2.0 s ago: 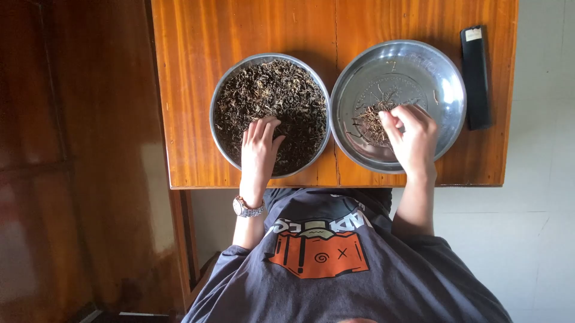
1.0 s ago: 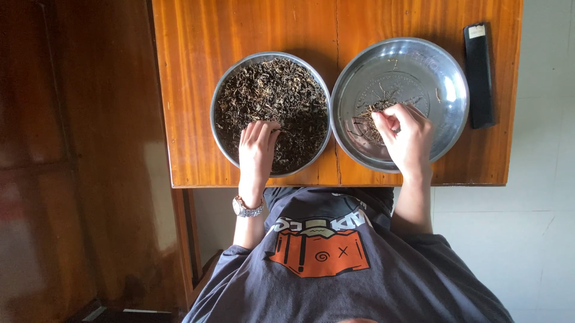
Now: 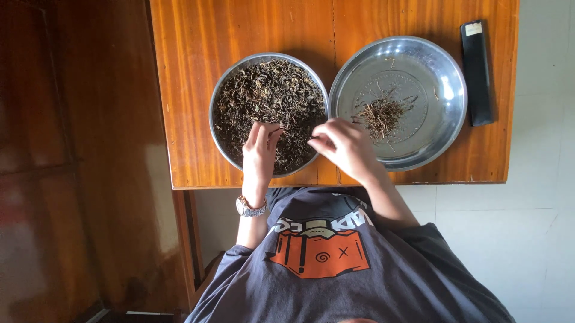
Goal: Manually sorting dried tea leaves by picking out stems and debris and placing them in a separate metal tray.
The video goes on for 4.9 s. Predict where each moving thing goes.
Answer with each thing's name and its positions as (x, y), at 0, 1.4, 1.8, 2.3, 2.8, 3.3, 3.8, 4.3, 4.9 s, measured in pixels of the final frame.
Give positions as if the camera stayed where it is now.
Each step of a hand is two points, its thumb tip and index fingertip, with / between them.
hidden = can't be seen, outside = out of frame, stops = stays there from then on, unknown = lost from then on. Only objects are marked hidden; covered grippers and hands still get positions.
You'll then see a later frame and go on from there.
dried tea stem: (285, 131) (289, 136) (291, 137) (316, 126) hidden hidden hidden hidden hidden
left hand: (281, 131)/(278, 128) (287, 144)/(288, 135) (289, 147)/(291, 137) (282, 132)/(284, 128) (293, 143)/(279, 130) (286, 139)/(280, 133) (285, 141)/(279, 136) (286, 141)/(276, 140) (289, 139)/(276, 142)
right hand: (314, 139)/(315, 134) (283, 143)/(289, 142) (289, 146)/(290, 145) (321, 129)/(320, 123) (387, 114)/(389, 113) (387, 114)/(389, 111) (386, 114)/(388, 111) (389, 111)/(390, 110) (328, 130)/(326, 127)

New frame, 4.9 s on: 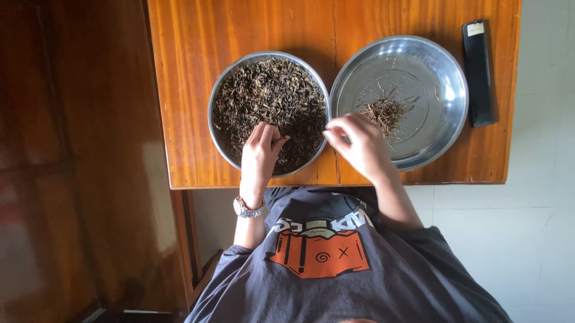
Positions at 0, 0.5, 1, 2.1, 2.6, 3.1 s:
left hand: (289, 139)/(276, 142) (281, 137)/(270, 142) (277, 145)/(271, 150) (270, 124)/(276, 122) (268, 129)/(277, 122) (308, 147)/(304, 147)
right hand: (328, 130)/(327, 127) (291, 142)/(293, 135) (289, 146)/(290, 144) (411, 130)/(411, 134) (392, 133)/(391, 134) (311, 147)/(315, 146)

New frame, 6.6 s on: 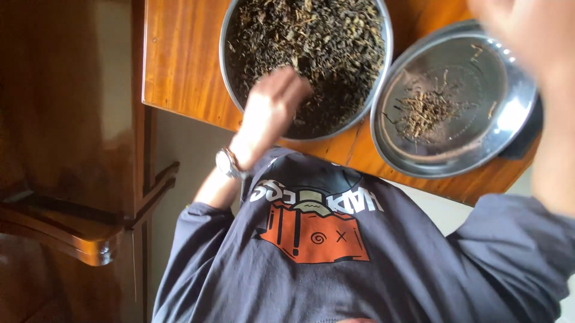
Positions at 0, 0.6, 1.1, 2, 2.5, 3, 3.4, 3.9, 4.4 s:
dried tea stem: hidden hidden hidden (318, 119) (343, 138) hidden hidden hidden hidden
left hand: (303, 84)/(302, 87) (285, 13)/(296, 2) (290, 37)/(293, 34) (313, 117)/(315, 116) (340, 141)/(341, 139) (280, 60)/(287, 38) (275, 62)/(280, 56) (285, 66)/(285, 61) (271, 58)/(280, 52)
right hand: (471, 0)/(501, 20) (401, 180)/(402, 175) (368, 171)/(373, 168) (337, 137)/(343, 128) (345, 140)/(347, 136) (414, 132)/(420, 131) (421, 134)/(426, 136) (417, 135)/(420, 136) (412, 134)/(416, 135)

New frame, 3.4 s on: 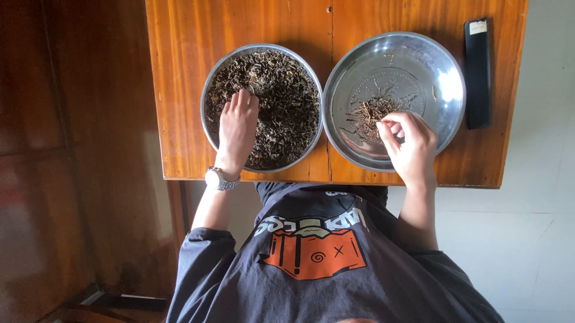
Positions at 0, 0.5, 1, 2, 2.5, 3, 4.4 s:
dried tea sprig: hidden hidden hidden (262, 107) (268, 105) (280, 121) (277, 118)
left hand: (252, 111)/(254, 106) (259, 111)/(257, 108) (248, 110)/(254, 104) (258, 108)/(259, 108) (265, 111)/(267, 109) (274, 123)/(276, 117) (272, 123)/(274, 113)
right hand: (381, 122)/(385, 122) (377, 124)/(380, 124) (373, 125)/(376, 125) (369, 127)/(372, 128) (351, 131)/(352, 128) (283, 129)/(282, 119) (284, 123)/(282, 120)

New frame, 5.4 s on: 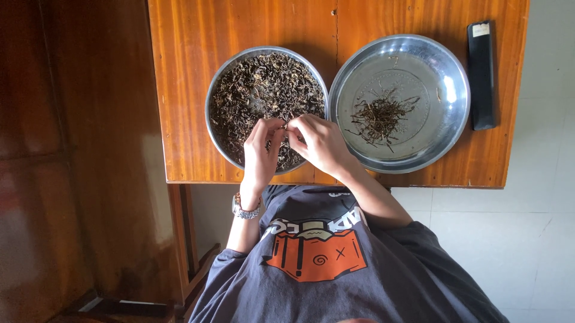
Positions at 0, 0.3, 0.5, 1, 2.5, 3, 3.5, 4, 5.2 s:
dried tea sprig: (285, 127) (288, 128) (286, 128) (281, 127) (291, 133) (291, 132) (287, 129) (282, 130) (303, 137)
left hand: (280, 130)/(282, 123) (281, 130)/(286, 124) (280, 130)/(286, 125) (275, 128)/(279, 124) (285, 137)/(286, 134) (286, 137)/(288, 134) (283, 133)/(286, 131) (281, 135)/(280, 131) (301, 141)/(294, 138)
right hand: (288, 131)/(290, 131) (288, 131)/(292, 134) (288, 132)/(293, 136) (304, 128)/(305, 130) (291, 134)/(293, 130) (295, 133)/(294, 132) (309, 127)/(308, 126) (387, 115)/(391, 119) (302, 142)/(305, 135)

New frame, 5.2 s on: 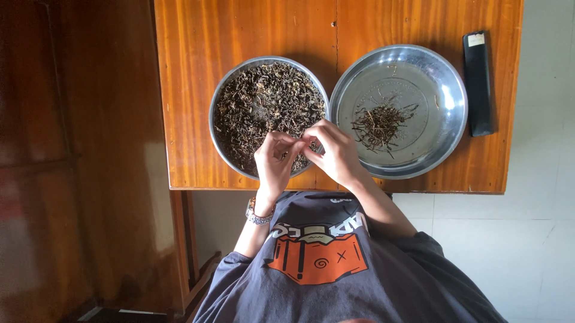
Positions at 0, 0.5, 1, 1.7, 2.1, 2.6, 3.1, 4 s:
dried tea sprig: (303, 139) (302, 142) (309, 167) (346, 153) hidden hidden hidden hidden
left hand: (300, 143)/(293, 141) (297, 146)/(292, 144) (303, 167)/(298, 164) (339, 156)/(342, 150) (380, 144)/(384, 131) (298, 138)/(291, 109) (287, 131)/(285, 122) (284, 133)/(284, 129)
right hand: (301, 145)/(305, 138) (303, 146)/(307, 142) (310, 168)/(312, 170) (366, 174)/(369, 177) (402, 141)/(410, 144) (401, 122)/(404, 126) (395, 121)/(396, 124) (388, 131)/(389, 132)

